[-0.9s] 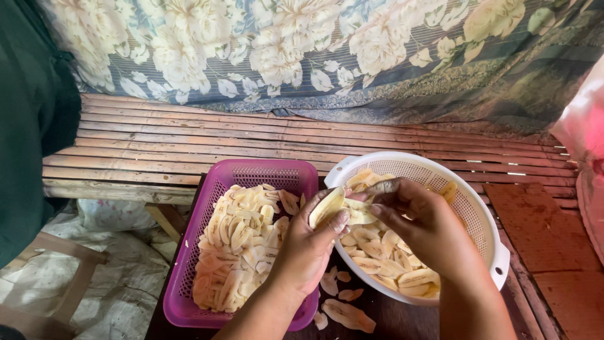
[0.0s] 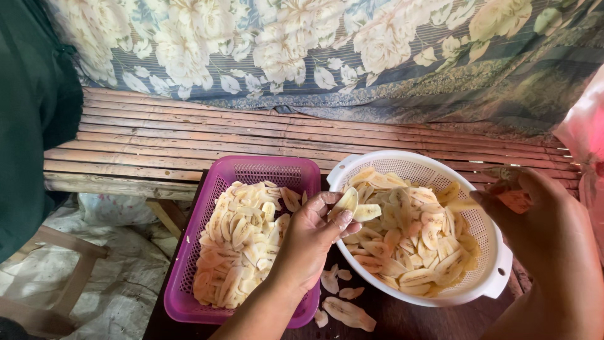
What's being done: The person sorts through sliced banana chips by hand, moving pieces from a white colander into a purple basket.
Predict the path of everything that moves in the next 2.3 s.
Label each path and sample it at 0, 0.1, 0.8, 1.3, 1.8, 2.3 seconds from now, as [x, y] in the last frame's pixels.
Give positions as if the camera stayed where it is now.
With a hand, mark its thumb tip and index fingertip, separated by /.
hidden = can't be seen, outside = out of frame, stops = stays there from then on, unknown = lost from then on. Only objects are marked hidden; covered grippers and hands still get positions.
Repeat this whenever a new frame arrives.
pale yellow banana slice: [346, 202] [346, 203] [368, 225] hidden hidden hidden
left hand: [348, 212]/[349, 201] [348, 213]/[350, 202] [360, 226]/[368, 219] [298, 173]/[303, 160] [261, 192]/[277, 182] [265, 196]/[279, 196]
right hand: [480, 202]/[499, 194] [471, 197]/[487, 189] [412, 226]/[412, 200] [448, 196]/[444, 190] [458, 189]/[458, 188] [456, 190]/[455, 186]

